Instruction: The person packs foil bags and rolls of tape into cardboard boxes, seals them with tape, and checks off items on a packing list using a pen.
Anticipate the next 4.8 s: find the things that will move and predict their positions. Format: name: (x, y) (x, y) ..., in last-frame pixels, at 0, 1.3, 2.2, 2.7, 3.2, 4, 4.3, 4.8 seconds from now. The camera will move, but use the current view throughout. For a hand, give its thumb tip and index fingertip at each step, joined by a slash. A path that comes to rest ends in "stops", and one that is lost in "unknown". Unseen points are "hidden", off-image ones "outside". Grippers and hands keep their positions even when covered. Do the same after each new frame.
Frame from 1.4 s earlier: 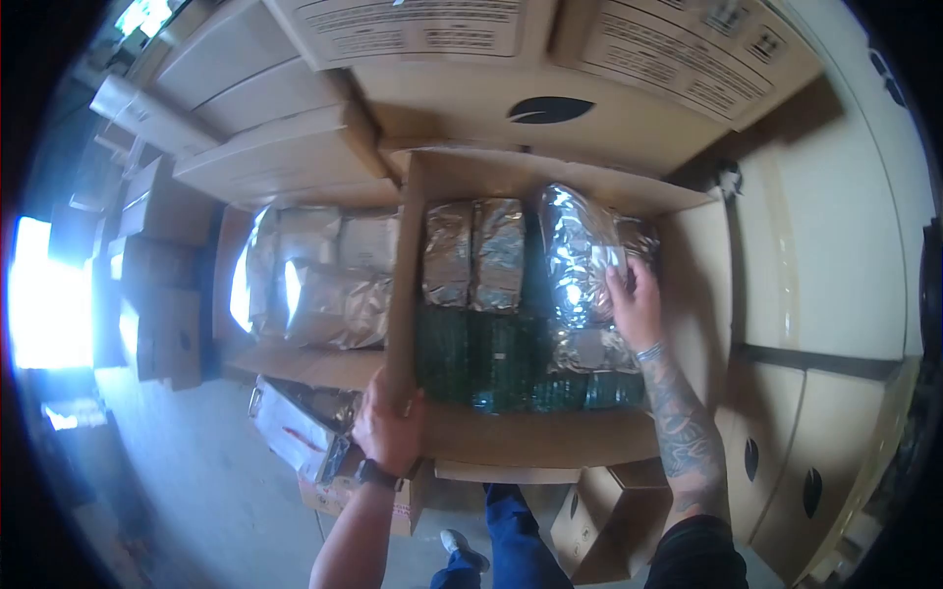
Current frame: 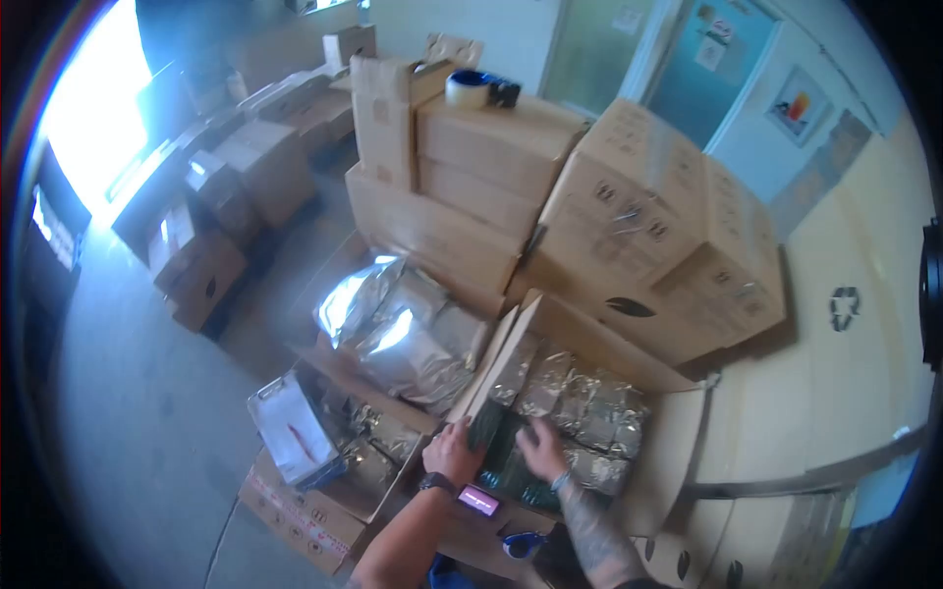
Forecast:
left hand: (486, 446)/(465, 419) outside/(324, 569) unknown

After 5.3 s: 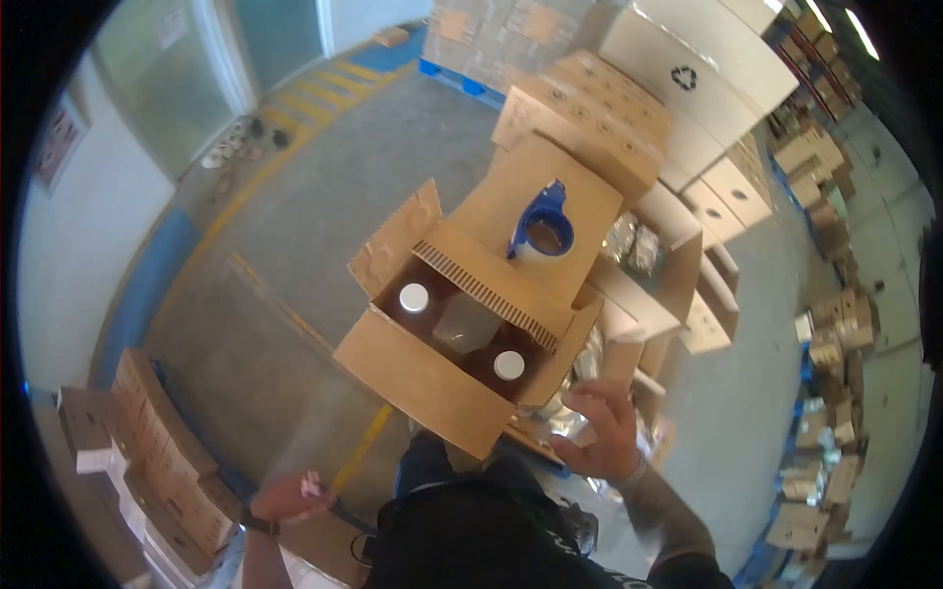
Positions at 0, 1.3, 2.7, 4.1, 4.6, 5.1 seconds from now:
translucent plastic pouch: (464, 324) (500, 292) (589, 385) hidden hidden hidden
left hand: (327, 502)/(317, 489) (470, 296)/(480, 297) (560, 462)/(577, 445) (698, 534)/(698, 520) (651, 511)/(642, 503) (620, 500)/(612, 497)
right hand: (549, 433)/(562, 396) (523, 441)/(547, 390) unknown

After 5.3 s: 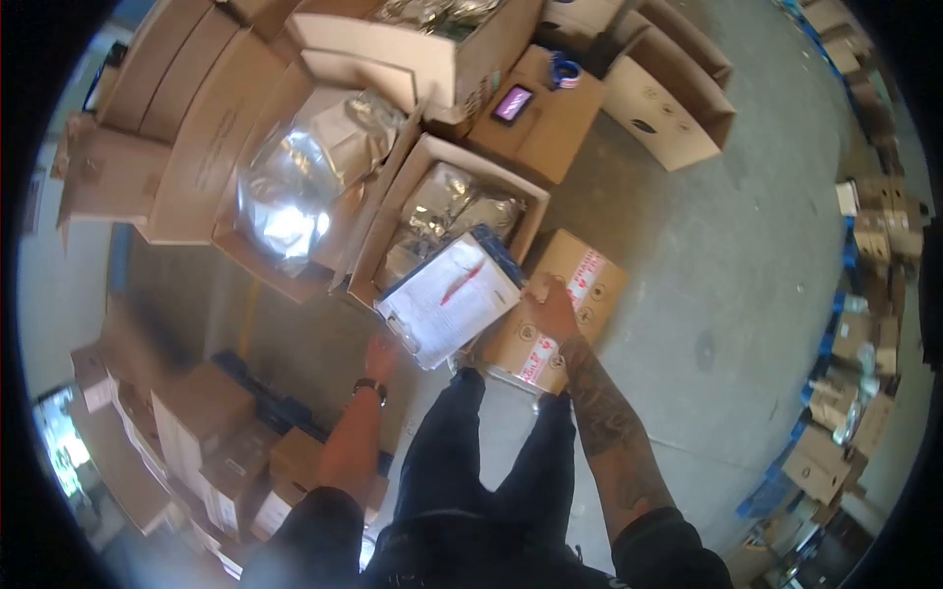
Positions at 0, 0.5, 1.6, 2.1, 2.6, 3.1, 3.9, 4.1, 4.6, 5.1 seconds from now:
clipboard with packing list and red pen: (451, 297) (477, 356) (546, 335) stops
blue tape dispenser: (563, 71) (563, 71) (563, 71) (563, 71) (563, 71) (563, 71) (554, 72) (550, 70) (540, 55) (541, 60)
left hand: (399, 340)/(380, 336) (432, 370)/(419, 372) (520, 331)/(501, 312) (495, 352)/(486, 334) (457, 391)/(441, 384) (594, 404)/(566, 403) (559, 112)/(535, 104) (557, 114)/(532, 108) (608, 128)/(601, 133) (574, 124)/(553, 124)
right hand: (523, 294)/(541, 276) (533, 342)/(542, 332) (570, 369)/(582, 369) (584, 337)/(601, 327) (639, 318)/(645, 303) (758, 275)/(763, 265) (553, 80)/(567, 75) (550, 81)/(556, 74) (553, 65)/(547, 56) (524, 108)/(500, 92)

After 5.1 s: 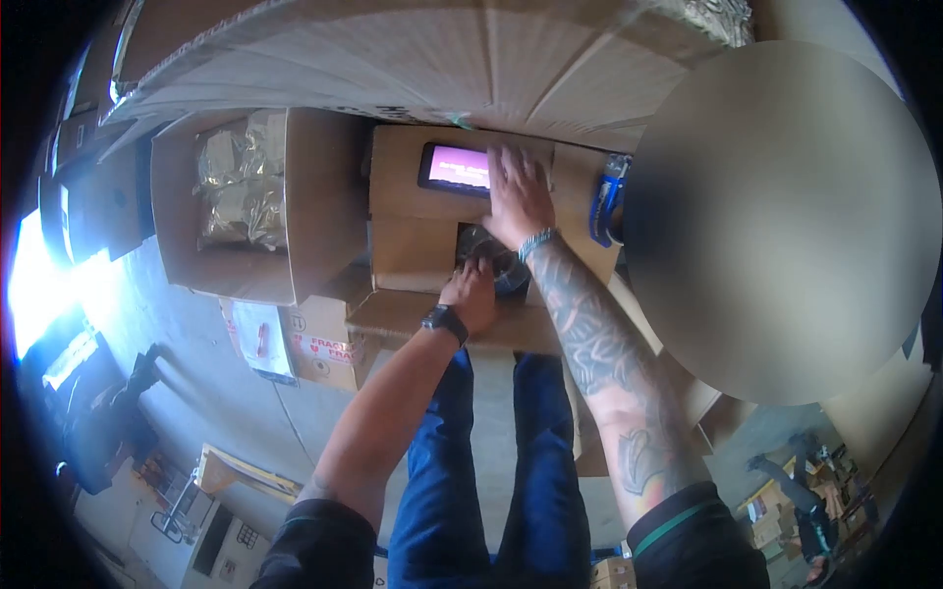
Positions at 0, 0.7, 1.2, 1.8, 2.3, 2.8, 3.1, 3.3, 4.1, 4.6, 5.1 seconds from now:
blue tape dispenser: (609, 200) (609, 200) (609, 200) (609, 200) (625, 213) (631, 251) (723, 321) (715, 331) (693, 368) (697, 364) (714, 366)
black smartphone: (460, 169) (634, 257) (589, 281) (648, 235) (646, 221) (661, 244) (755, 338) (749, 344) (720, 391) (722, 391) (739, 396)
cardboard box of rolls: (479, 239) (475, 232) (475, 242) (477, 241) (482, 239) (484, 227) (497, 237) (511, 240) stops
amber plastic pouch: hidden hidden hidden hidden hidden hidden (556, 201) (556, 201) (598, 219) (592, 203) (604, 203)
left hand: (498, 298)/(489, 260) (447, 158)/(449, 140) (391, 251)/(388, 239) (563, 251)/(525, 232) (577, 246)/(559, 228) (562, 213)/(560, 219) (679, 207)/(662, 169) (617, 187)/(602, 157) (585, 251)/(586, 224) (600, 202)/(599, 164) (648, 280)/(645, 199)
right hand: (489, 204)/(495, 150) (611, 307)/(641, 261) (586, 326)/(620, 272) (620, 260)/(637, 235) (619, 251)/(633, 223) (652, 296)/(644, 252) (736, 389)/(734, 332) (727, 396)/(730, 345) (693, 442)/(703, 383) (695, 444)/(709, 376) (706, 456)/(726, 384)

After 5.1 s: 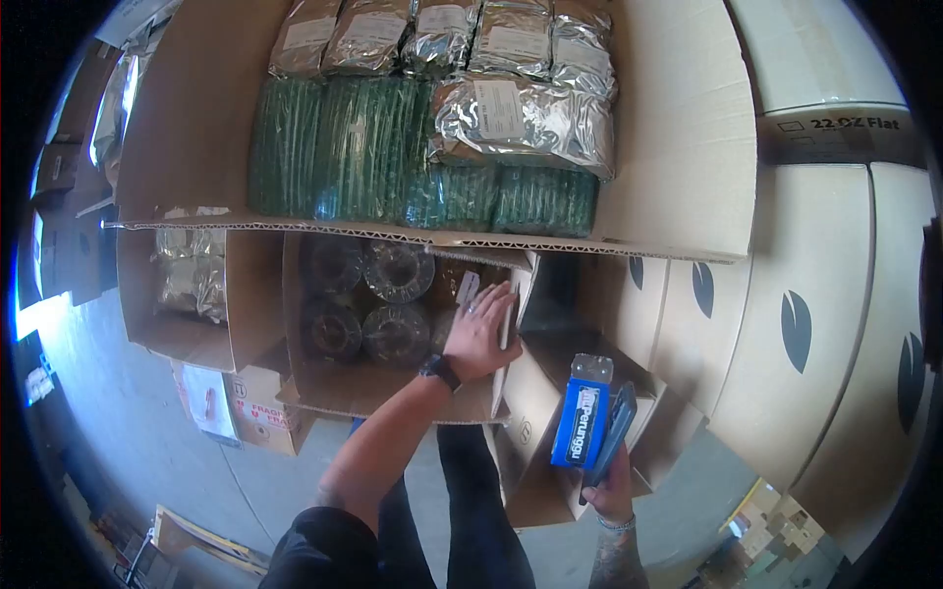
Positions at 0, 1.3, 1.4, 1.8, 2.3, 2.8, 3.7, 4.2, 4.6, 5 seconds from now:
blue tape dispenser: (584, 414) (507, 306) (506, 300) (505, 309) (459, 443) (432, 55) (313, 155) stops
black smartphone: (613, 437) (531, 323) (538, 316) (529, 322) (507, 453) outside (344, 45) (344, 58) stops
cardboard box of rolls: (405, 324) (385, 326) (385, 320) (401, 309) (370, 300) (367, 295) (374, 295) (377, 293) (387, 293) (394, 304)
left hand: (519, 346)/(507, 278) (408, 297)/(379, 261) (327, 305)/(281, 284) (379, 344)/(354, 310) (322, 308)/(329, 271) (323, 319)/(328, 287) (344, 331)/(325, 295) (345, 311)/(316, 286) (341, 305)/(284, 320) (345, 315)/(290, 318)
right hand: (582, 492)/(603, 428) (505, 366)/(521, 321) (498, 357)/(517, 313) (493, 370)/(517, 322) (482, 538)/(502, 442) (442, 239)/(507, 2) (339, 77)/(361, 20) (387, 365)/(409, 328) (485, 251)/(517, 238) (498, 296)/(523, 289)

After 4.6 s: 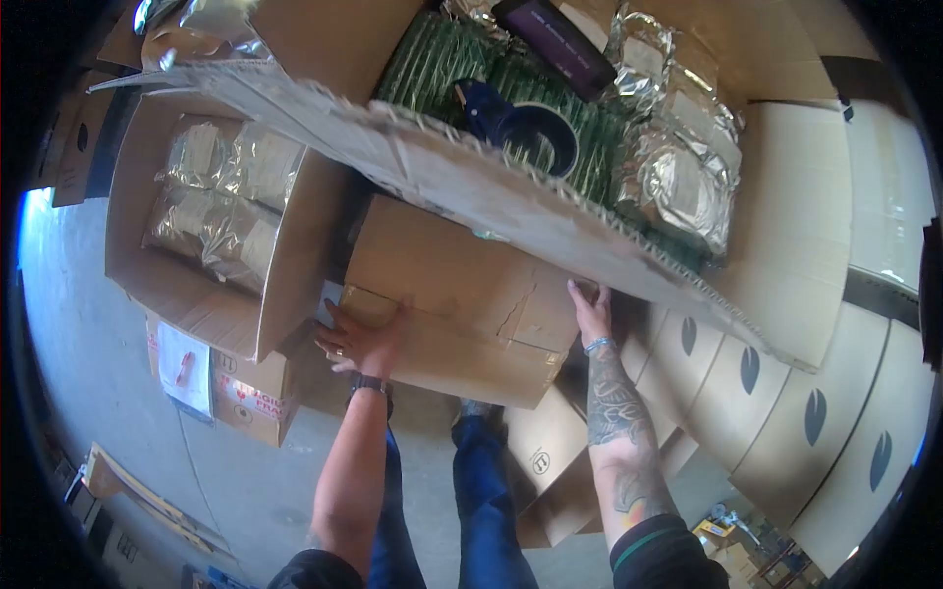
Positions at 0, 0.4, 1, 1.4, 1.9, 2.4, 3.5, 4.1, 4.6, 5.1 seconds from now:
blue tape dispenser: (522, 133) (522, 133) (522, 133) (522, 133) (522, 133) (522, 133) (522, 133) (541, 150) (517, 580) (418, 388)
cardboard box of rolls: (460, 305) (461, 317) (393, 345) (397, 352) (402, 405) (392, 406) (377, 424) stops
left hand: (406, 306)/(326, 305) (403, 316)/(331, 303) (393, 362)/(340, 316) (390, 366)/(340, 321) (387, 395)/(355, 347) (385, 389)/(357, 344) (360, 355)/(346, 333) (376, 390)/(349, 345) stops
right hand: (569, 287)/(592, 280) (565, 332)/(586, 331) (478, 349)/(497, 316) (487, 325)/(491, 317) (449, 387)/(468, 364) (436, 373)/(442, 368) (482, 341)/(533, 303) (574, 175)/(567, 182) (575, 574)/(560, 520) (411, 381)/(407, 375)

